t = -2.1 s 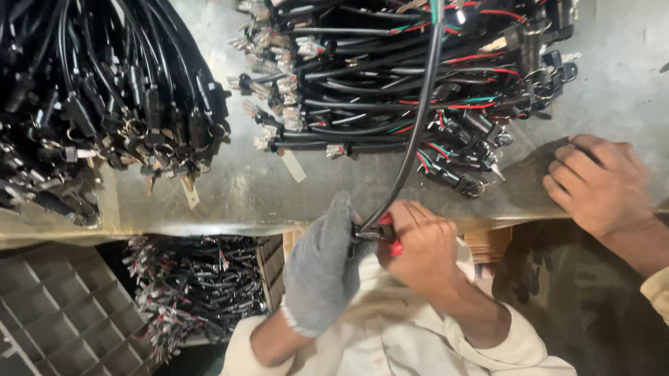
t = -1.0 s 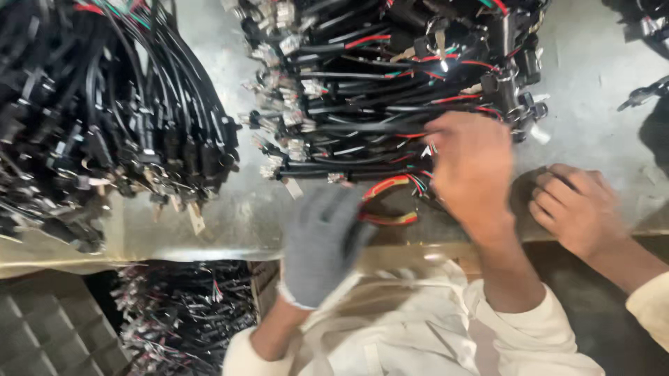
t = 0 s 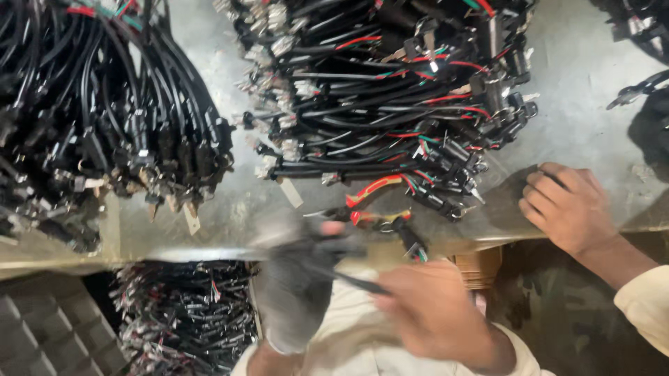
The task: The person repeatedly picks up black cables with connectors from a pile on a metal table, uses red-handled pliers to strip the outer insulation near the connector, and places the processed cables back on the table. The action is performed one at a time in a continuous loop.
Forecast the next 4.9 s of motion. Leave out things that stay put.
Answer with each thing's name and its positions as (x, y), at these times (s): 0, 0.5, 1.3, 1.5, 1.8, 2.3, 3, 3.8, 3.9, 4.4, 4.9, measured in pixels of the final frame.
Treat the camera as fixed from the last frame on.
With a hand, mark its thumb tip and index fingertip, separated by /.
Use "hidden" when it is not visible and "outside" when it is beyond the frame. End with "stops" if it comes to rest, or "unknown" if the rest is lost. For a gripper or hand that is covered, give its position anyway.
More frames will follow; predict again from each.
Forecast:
red and yellow pliers: (361, 209) (361, 209) (361, 209) (361, 209) (361, 209) (361, 209) (361, 209) (345, 212) (345, 207) (379, 243) (379, 246)
black cable with key switch: (366, 284) (431, 284) (343, 224) (323, 262) (295, 267) (292, 240) (307, 263) (329, 162) (361, 156) (406, 204) (391, 192)
left hand: (306, 259)/(329, 242) (452, 313)/(460, 294) (362, 250)/(362, 231) (382, 256)/(369, 231) (377, 268)/(363, 243) (384, 266)/(375, 237) (380, 315)/(390, 285) (332, 260)/(334, 238) (336, 265)/(338, 244) (340, 271)/(349, 230) (365, 282)/(341, 224)

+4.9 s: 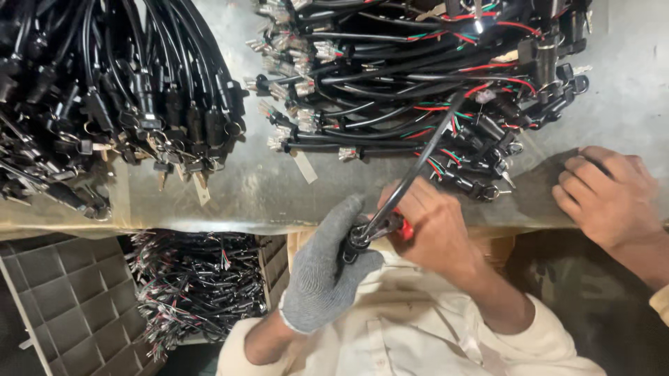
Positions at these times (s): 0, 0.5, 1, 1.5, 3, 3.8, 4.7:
red and yellow pliers: (397, 227) (408, 241) (403, 244) (414, 239) (400, 188) stops
black cable with key switch: (416, 170) (437, 176) (445, 170) (467, 221) (196, 62) stops
black cable with key switch: hidden hidden hidden hidden (605, 156) (553, 250) (504, 306)
left hand: (380, 263)/(357, 202) (376, 253)/(365, 220) (368, 249)/(369, 212) (388, 277)/(392, 222) (421, 224)/(425, 187) (418, 270)/(424, 235) (484, 337)/(500, 318)
right hand: (615, 168)/(587, 172) (404, 246)/(418, 223) (392, 253)/(406, 232) (391, 237)/(402, 213) outside (562, 194)/(547, 174) (624, 247)/(589, 268)

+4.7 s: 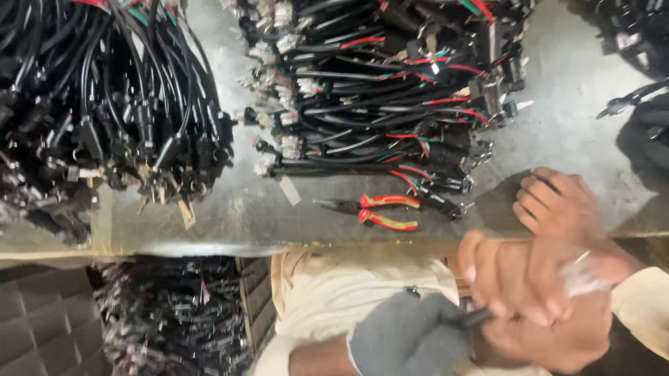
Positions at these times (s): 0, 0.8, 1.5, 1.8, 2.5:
black cable with key switch: (476, 315) (308, 248) (294, 262) (290, 242) (313, 213)
left hand: (460, 347)/(473, 328) (371, 251)/(363, 235) (380, 270)/(368, 248) (376, 265)/(369, 242) (382, 278)/(391, 242)
right hand: (569, 254)/(545, 276) (380, 266)/(381, 228) (402, 259)/(385, 230) (386, 260)/(383, 234) (385, 274)/(381, 260)

